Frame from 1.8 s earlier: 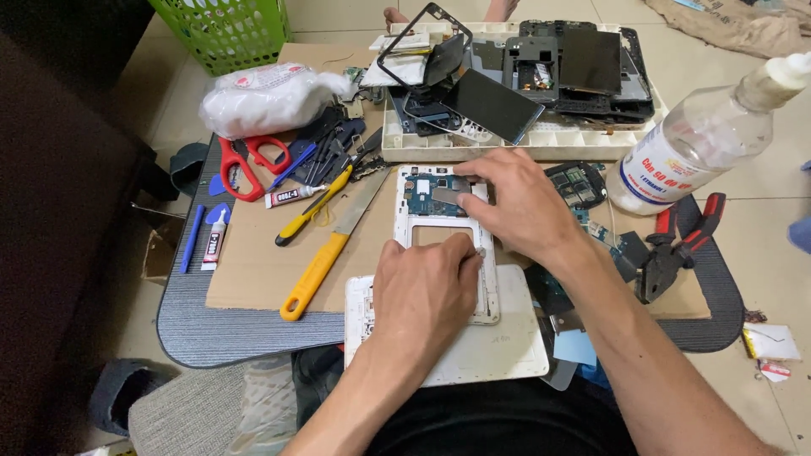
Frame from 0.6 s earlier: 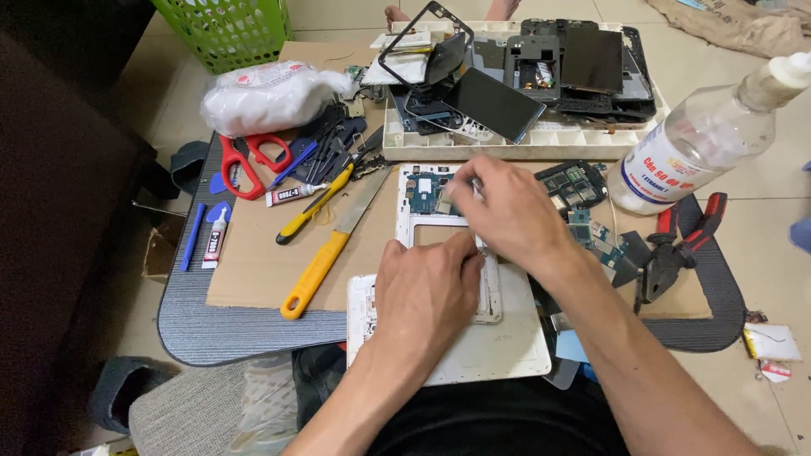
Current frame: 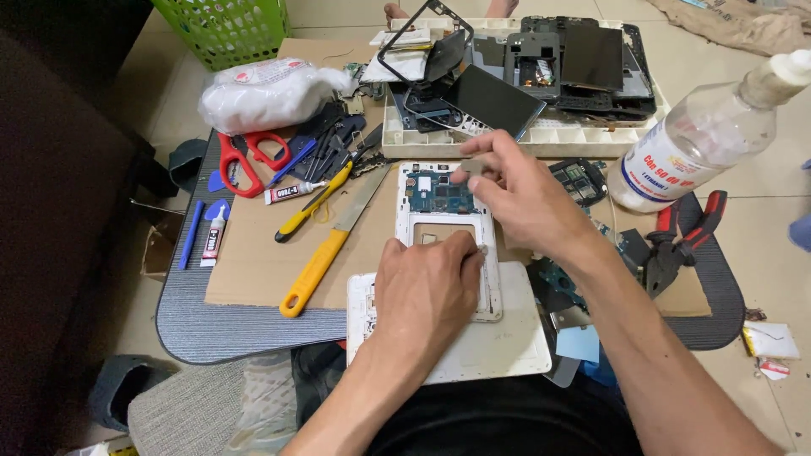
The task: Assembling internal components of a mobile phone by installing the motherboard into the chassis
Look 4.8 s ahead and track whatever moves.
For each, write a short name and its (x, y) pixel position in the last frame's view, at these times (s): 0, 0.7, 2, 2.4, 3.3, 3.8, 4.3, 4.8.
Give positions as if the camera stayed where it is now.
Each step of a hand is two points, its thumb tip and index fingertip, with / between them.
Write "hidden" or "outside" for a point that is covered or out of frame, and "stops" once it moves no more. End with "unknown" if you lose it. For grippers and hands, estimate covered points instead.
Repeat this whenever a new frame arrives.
small metal shield plate: (474, 166) (438, 188) (442, 194) (443, 194) (445, 191) (475, 154) (476, 156) (444, 167)
left hand: (471, 257)/(472, 265) (472, 258)/(472, 262) (472, 259)/(471, 264) (474, 259)/(473, 265) (474, 260)/(474, 266) (479, 261)/(472, 263) (477, 243)/(471, 240) (454, 190)/(453, 186)
right hand: (477, 188)/(457, 151) (450, 188)/(439, 180) (458, 192)/(455, 188) (460, 193)/(460, 188) (463, 191)/(460, 188) (493, 151)/(484, 160) (504, 167)/(484, 168) (457, 177)/(459, 168)

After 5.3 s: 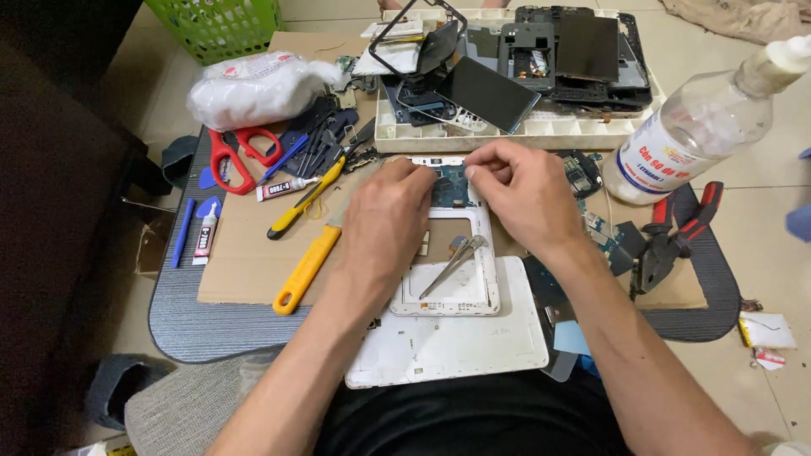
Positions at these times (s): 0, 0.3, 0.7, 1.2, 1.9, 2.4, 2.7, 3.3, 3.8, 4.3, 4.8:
left hand: (423, 183)/(435, 184) (426, 189)/(439, 185) (426, 186)/(438, 185) (442, 189)/(453, 189) (433, 180)/(447, 169) (439, 196)/(458, 192) stops

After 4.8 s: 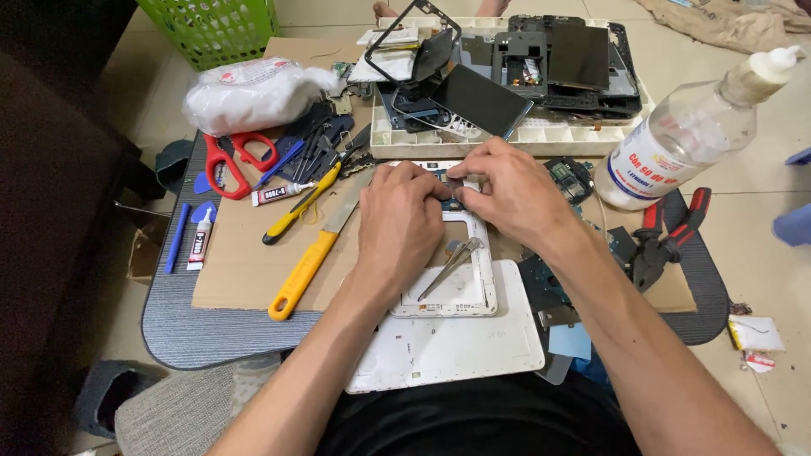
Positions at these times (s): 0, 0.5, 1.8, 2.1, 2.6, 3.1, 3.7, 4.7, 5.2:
metal tweezers: (445, 272) (445, 272) (445, 272) (449, 262) (454, 247) (426, 220) (428, 222) (418, 181) hidden
left hand: (427, 199)/(448, 202) (427, 199)/(449, 203) (441, 196)/(452, 190) (461, 262)/(451, 259) (457, 256)/(450, 255) (442, 220)/(441, 212) (445, 226)/(446, 228) (435, 189)/(431, 192) (436, 184)/(427, 188)
right hand: (464, 192)/(453, 176) (465, 192)/(455, 176) (537, 163)/(530, 158) (518, 161)/(512, 155) (488, 244)/(473, 240) (480, 217)/(482, 224) (474, 217)/(473, 220) (444, 227)/(469, 177) (437, 218)/(465, 175)

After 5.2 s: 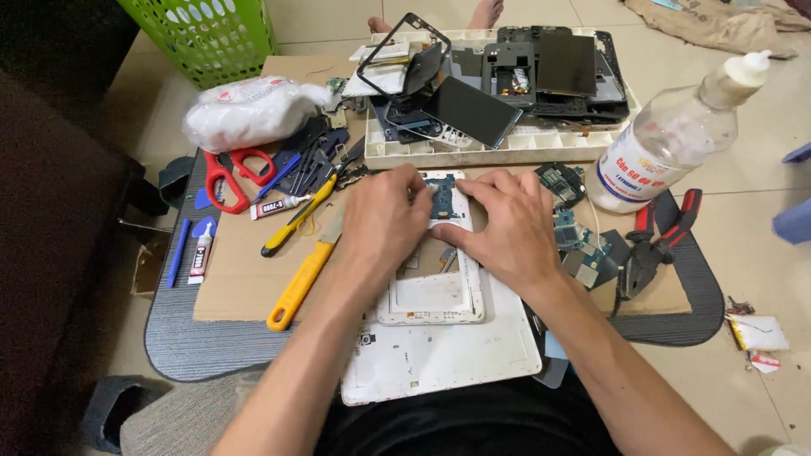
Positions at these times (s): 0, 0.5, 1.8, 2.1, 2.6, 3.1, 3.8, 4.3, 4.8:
left hand: (429, 196)/(421, 199) (428, 195)/(424, 199) (424, 194)/(421, 194) (429, 197)/(427, 194) (434, 196)/(432, 190) (420, 184)/(436, 162) (440, 184)/(437, 184) (432, 174)/(434, 182) (434, 184)/(429, 174)
right hand: (432, 229)/(458, 186) (432, 229)/(454, 189) (433, 228)/(456, 187) (436, 226)/(457, 186) (453, 207)/(455, 179) (454, 195)/(450, 173) (449, 193)/(444, 191) stops

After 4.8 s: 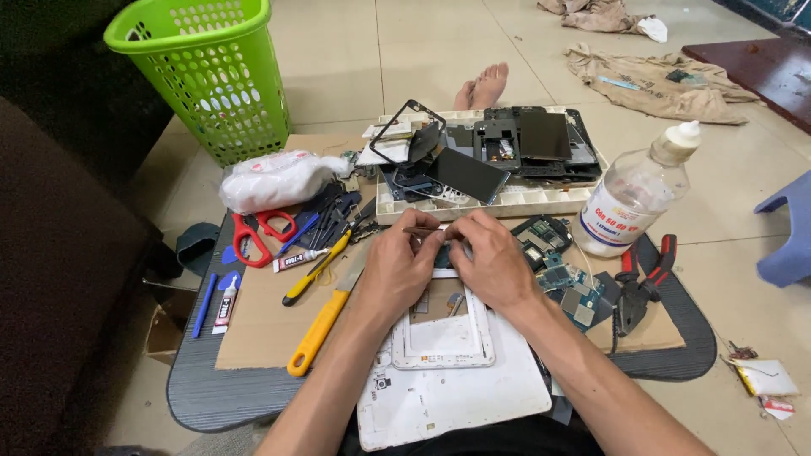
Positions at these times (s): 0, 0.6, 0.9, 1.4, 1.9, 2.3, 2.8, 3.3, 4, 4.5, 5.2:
white phone chassis with blue motherboard: (440, 294) (441, 294) (442, 295) (441, 294) (443, 294) (443, 294) (442, 295) (443, 296) (444, 301) (445, 301) (454, 305)
metal tweezers: (422, 233) (420, 233) (420, 233) (421, 231) (433, 223) (432, 222) (435, 224) stops
right hand: (455, 246)/(447, 239) (459, 238)/(452, 227) (458, 238)/(451, 222) (457, 241)/(448, 223) (466, 241)/(449, 219) (472, 238)/(451, 217) (472, 237)/(451, 219) (473, 237)/(454, 222) (476, 237)/(453, 221) (477, 236)/(456, 226) (478, 236)/(453, 229)

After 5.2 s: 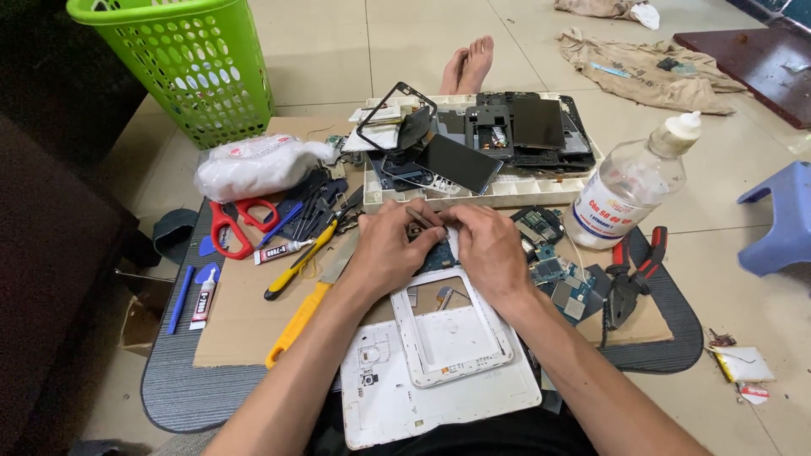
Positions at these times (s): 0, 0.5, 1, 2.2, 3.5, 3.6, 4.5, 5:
white phone chassis with blue motherboard: (441, 296) (441, 298) (438, 302) (435, 288) (430, 240) stops
metal tweezers: (421, 218) (421, 220) (421, 221) (368, 196) (408, 210) (408, 211) (406, 208) (421, 222)
left hand: (438, 231)/(436, 227) (439, 230)/(439, 229) (438, 231)/(439, 229) (400, 196)/(400, 194) (428, 210)/(430, 208) (431, 210)/(433, 205) (429, 212)/(426, 204) (435, 222)/(439, 218)
right hand: (465, 226)/(440, 218) (464, 228)/(439, 219) (461, 228)/(439, 226) (432, 234)/(428, 233) (490, 179)/(417, 208) (491, 180)/(419, 208) (455, 198)/(421, 214) (489, 186)/(420, 207)

